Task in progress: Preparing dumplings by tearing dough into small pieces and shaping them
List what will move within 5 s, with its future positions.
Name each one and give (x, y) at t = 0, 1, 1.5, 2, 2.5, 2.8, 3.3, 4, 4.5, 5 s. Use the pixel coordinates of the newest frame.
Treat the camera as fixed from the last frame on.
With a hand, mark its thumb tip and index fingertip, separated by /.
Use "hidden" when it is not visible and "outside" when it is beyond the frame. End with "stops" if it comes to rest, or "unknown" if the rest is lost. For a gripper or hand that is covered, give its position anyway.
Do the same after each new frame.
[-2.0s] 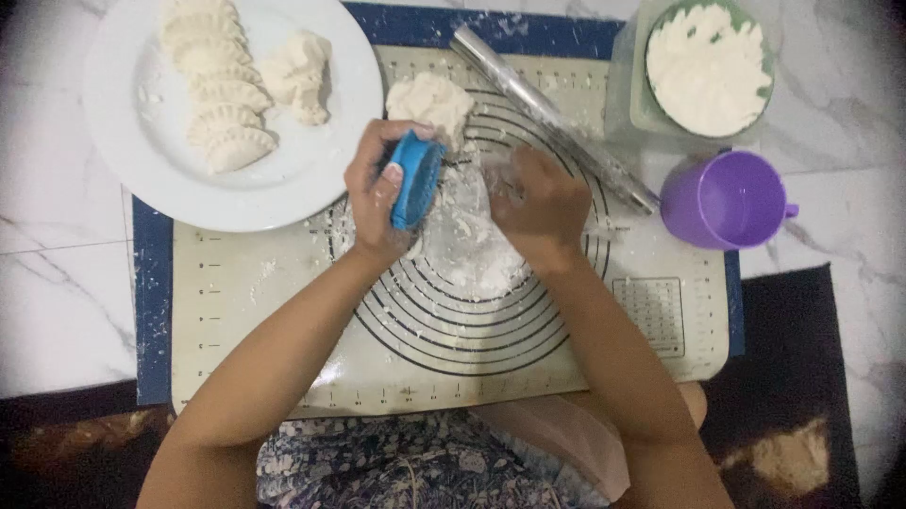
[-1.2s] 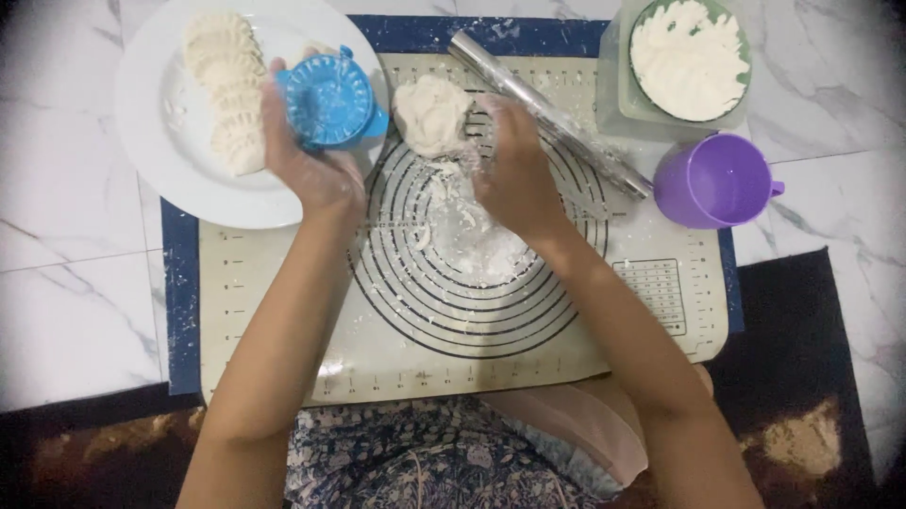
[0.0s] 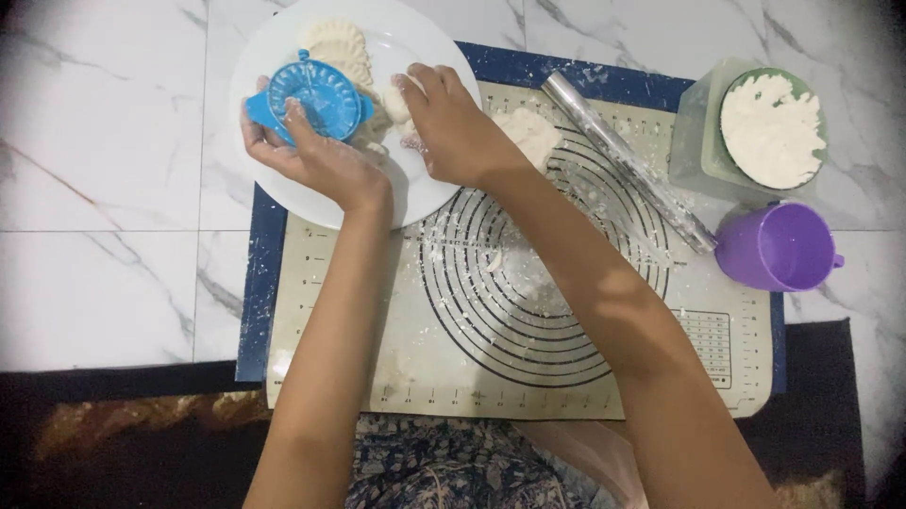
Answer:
blue dumpling press: (311, 103) (424, 112) (404, 119) stops
large white dough lump: (528, 136) (528, 136) (528, 136) (511, 153) (514, 151) (515, 150) (524, 151) (524, 151) (524, 151) (512, 149)
medium white dough lump: (401, 110) (549, 112) hidden hidden hidden hidden (581, 163) stops
left hand: (290, 110)/(253, 101) (406, 108)/(361, 76) (496, 156)/(485, 113) (500, 196)/(483, 109) (494, 180)/(485, 128) (502, 175)/(487, 127) (524, 184)/(499, 119) (530, 183)/(505, 121) (520, 185)/(501, 122) (495, 186)/(488, 126)
right hand: (429, 144)/(402, 76) (565, 120)/(547, 77) (526, 177)/(551, 122) (524, 200)/(539, 132) (532, 193)/(539, 136) (537, 193)/(539, 139) (637, 142)/(661, 133) (759, 247)/(751, 241) (777, 222)/(776, 211) (515, 186)/(539, 123)

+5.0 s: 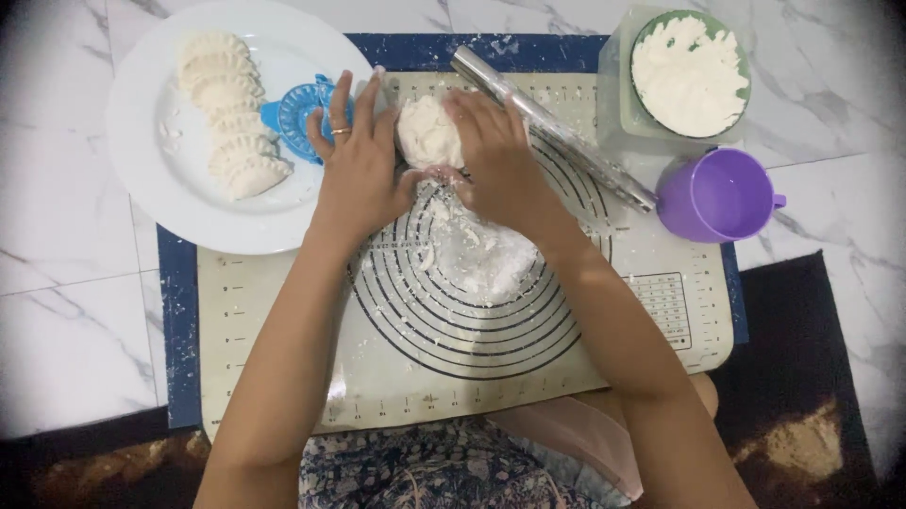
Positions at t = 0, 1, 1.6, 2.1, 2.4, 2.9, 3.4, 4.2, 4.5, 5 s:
large white dough lump: (428, 131) (432, 164) (428, 160) (426, 156) (424, 154) (436, 151) (406, 130) (438, 158) (442, 168) (431, 145)
small white dough piece: hidden hidden hidden hidden hidden hidden (466, 138) (500, 112) stops
left hand: (418, 173)/(396, 112) (422, 187)/(413, 140) (432, 166)/(412, 135) (430, 163)/(407, 138) (428, 158)/(402, 139) (420, 155)/(415, 137) (392, 142)/(391, 123) (442, 201)/(439, 171) (460, 209)/(427, 132) (445, 187)/(411, 115)
right hand: (438, 169)/(447, 99) (447, 193)/(442, 135) (442, 177)/(445, 133) (442, 170)/(442, 131) (444, 169)/(444, 131) (447, 184)/(452, 140) (463, 175)/(471, 116) (481, 143)/(507, 95) (484, 149)/(502, 100) (482, 151)/(496, 104)

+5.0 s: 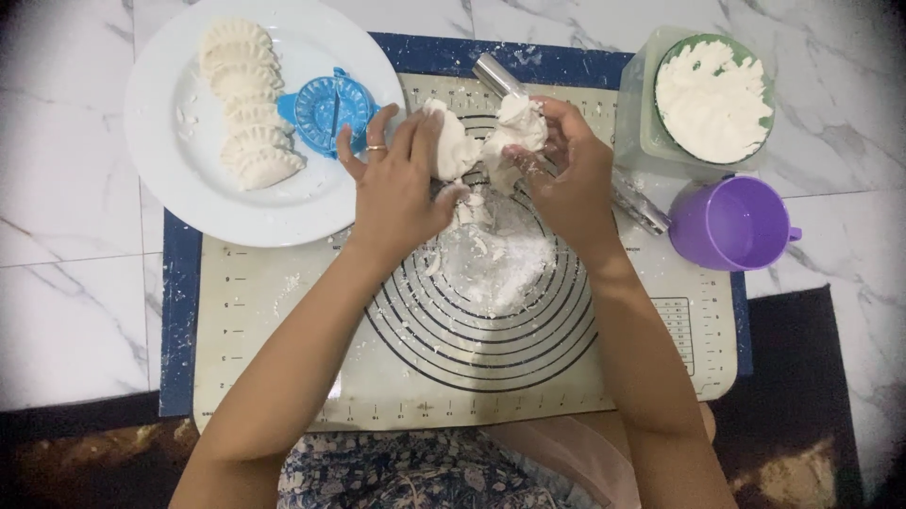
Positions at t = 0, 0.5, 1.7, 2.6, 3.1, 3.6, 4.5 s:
large white dough lump: (450, 144) (437, 121) (461, 132) (460, 137) (463, 136) (443, 134) (443, 134)
small white dough piece: (521, 122) (489, 145) (533, 123) (549, 124) (522, 145) (470, 208) (471, 209)
left hand: (462, 189)/(434, 113) (474, 185)/(468, 164) (456, 165)/(462, 110) (464, 159)/(447, 109) (459, 154)/(442, 105) (464, 221)/(456, 182) (451, 228)/(453, 191)
right hand: (505, 155)/(524, 108) (488, 164)/(500, 136) (528, 135)/(522, 101) (553, 121)/(540, 113) (524, 145)/(504, 139) (495, 225)/(476, 208) (496, 227)/(470, 197)

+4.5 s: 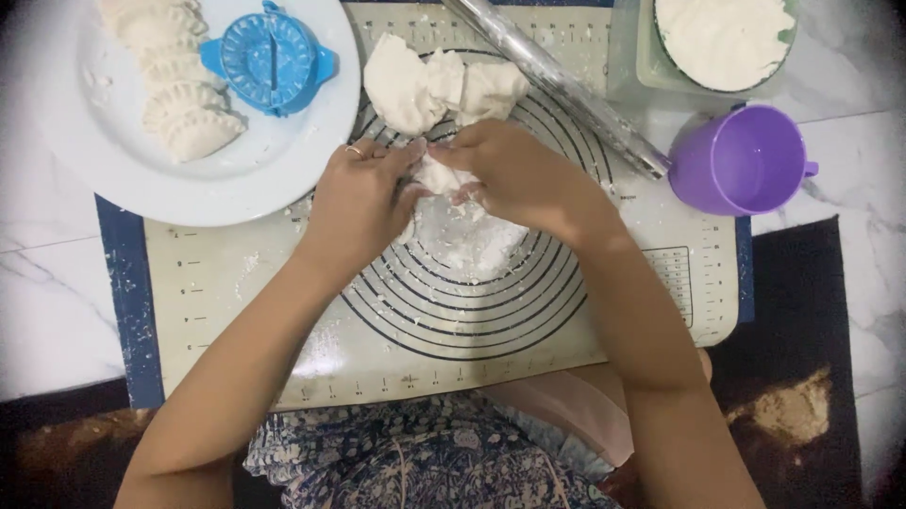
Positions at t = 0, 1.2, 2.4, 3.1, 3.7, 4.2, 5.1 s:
small white dough piece: (439, 173) (430, 171) (433, 171) (423, 174) (407, 179) (399, 178) (407, 190)
left hand: (418, 195)/(418, 153) (449, 180)/(408, 162) (367, 232)/(388, 135) (396, 209)/(396, 143) (388, 189)/(387, 165) (396, 184)/(386, 176) (391, 196)/(387, 178)
right hand: (466, 192)/(437, 159) (455, 184)/(430, 156) (461, 199)/(433, 144) (426, 224)/(407, 151) (421, 200)/(397, 155) (435, 191)/(390, 167) (444, 201)/(404, 174)

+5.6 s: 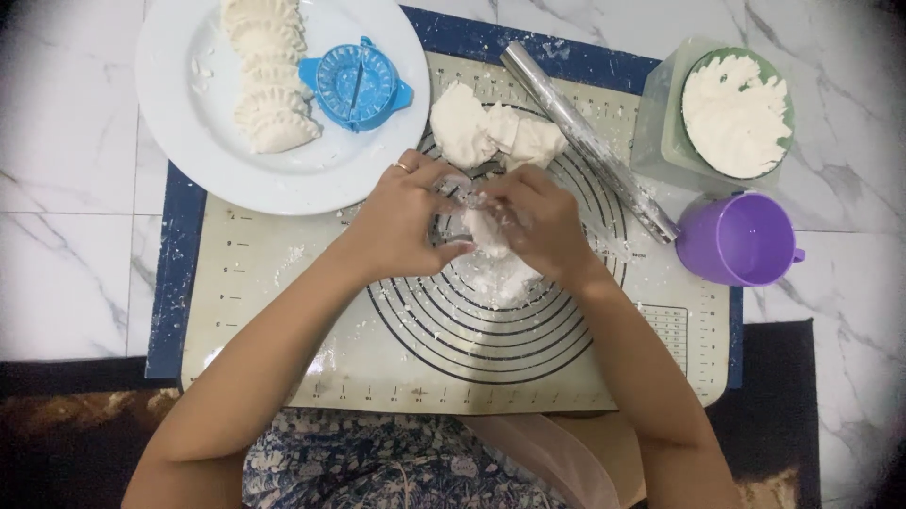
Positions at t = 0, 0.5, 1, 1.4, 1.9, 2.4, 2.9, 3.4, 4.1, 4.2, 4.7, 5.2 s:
small white dough piece: (483, 226) (489, 232) (489, 232) (490, 226) (489, 224) (481, 195) (483, 201) (480, 198) (474, 192) stops
left hand: (466, 249)/(461, 215) (437, 219)/(443, 199) (470, 211)/(469, 203) (477, 252)/(474, 205) (486, 238)/(477, 206) (476, 207)/(463, 175) (469, 222)/(465, 179) (461, 216)/(465, 181) (461, 195)/(456, 183) (462, 191)/(455, 181) (472, 192)/(455, 186) (461, 196)/(463, 188)
right hand: (490, 202)/(483, 192) (498, 190)/(493, 178) (537, 165)/(533, 185) (513, 207)/(486, 186) (508, 204)/(497, 189) (540, 173)/(514, 172) (519, 185)/(502, 176) (502, 223)/(480, 177) (491, 207)/(472, 178) (492, 208)/(471, 178) (501, 201)/(481, 178) (516, 218)/(483, 174)

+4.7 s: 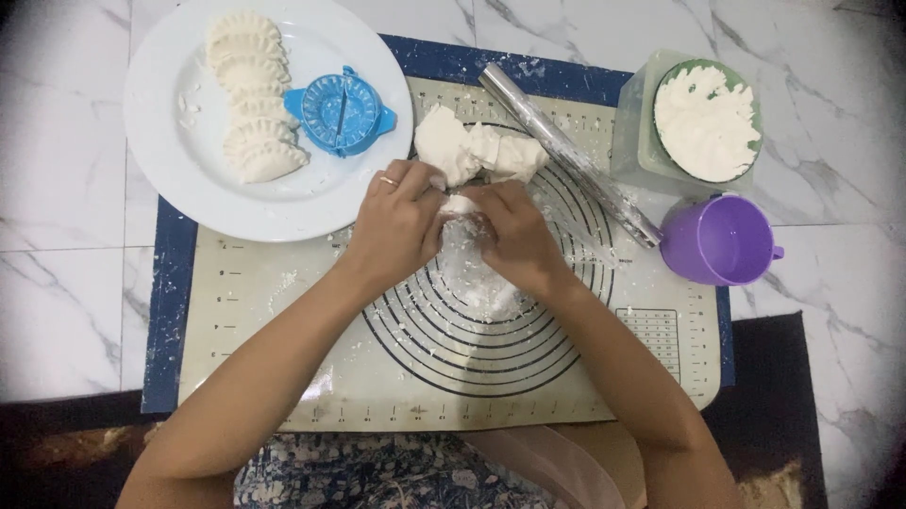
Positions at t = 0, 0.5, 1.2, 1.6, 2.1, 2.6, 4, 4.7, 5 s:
small white dough piece: (459, 206) (460, 208) (471, 224) (468, 222) (466, 221) (467, 223) (475, 223) (472, 217) (474, 215)
left hand: (456, 209)/(439, 203) (446, 213)/(448, 205) (461, 242)/(450, 206) (464, 233)/(450, 206) (473, 227)/(459, 197) (480, 229)/(470, 230) (459, 241)/(460, 206) (463, 231)/(455, 207) (465, 231)/(451, 205)
right hand: (486, 216)/(465, 194) (501, 232)/(466, 191) (510, 206)/(481, 180) (514, 186)/(491, 207) (504, 192)/(490, 217) (480, 219)/(461, 224) (493, 242)/(482, 203) (504, 221)/(484, 207) (526, 206)/(496, 174)

